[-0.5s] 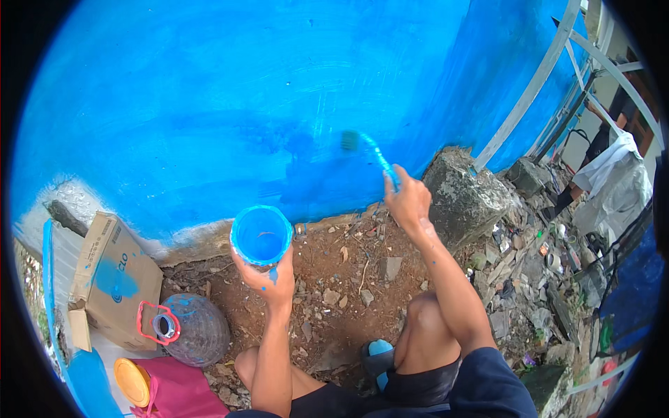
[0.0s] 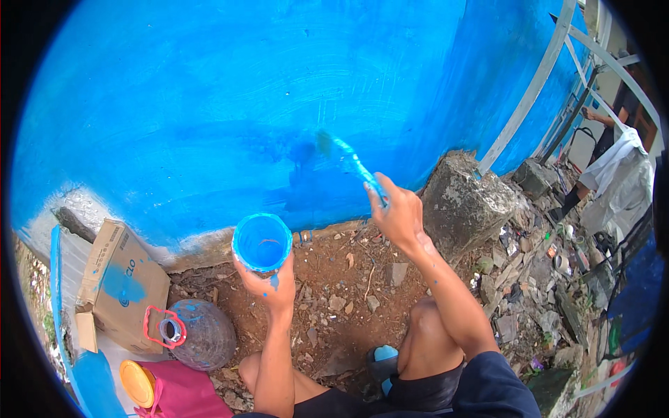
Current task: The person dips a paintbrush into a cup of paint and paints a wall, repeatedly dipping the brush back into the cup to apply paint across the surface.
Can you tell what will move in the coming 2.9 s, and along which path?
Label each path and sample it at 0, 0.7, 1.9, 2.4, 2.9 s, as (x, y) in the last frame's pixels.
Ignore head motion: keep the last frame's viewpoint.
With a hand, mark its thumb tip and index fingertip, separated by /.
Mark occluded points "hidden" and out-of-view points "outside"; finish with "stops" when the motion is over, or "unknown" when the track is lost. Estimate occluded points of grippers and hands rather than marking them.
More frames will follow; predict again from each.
blue paint cup: (262, 245) (270, 244) stops
blue paint-covered paintbrush: (351, 159) (420, 104) (389, 142) (345, 171) (434, 134)
left hand: (286, 248)/(240, 237) (295, 246)/(249, 234) (301, 248)/(253, 235) stops
right hand: (377, 181)/(384, 171) (432, 118)/(426, 127) (405, 162)/(411, 162) (366, 192)/(373, 188) (442, 156)/(445, 157)

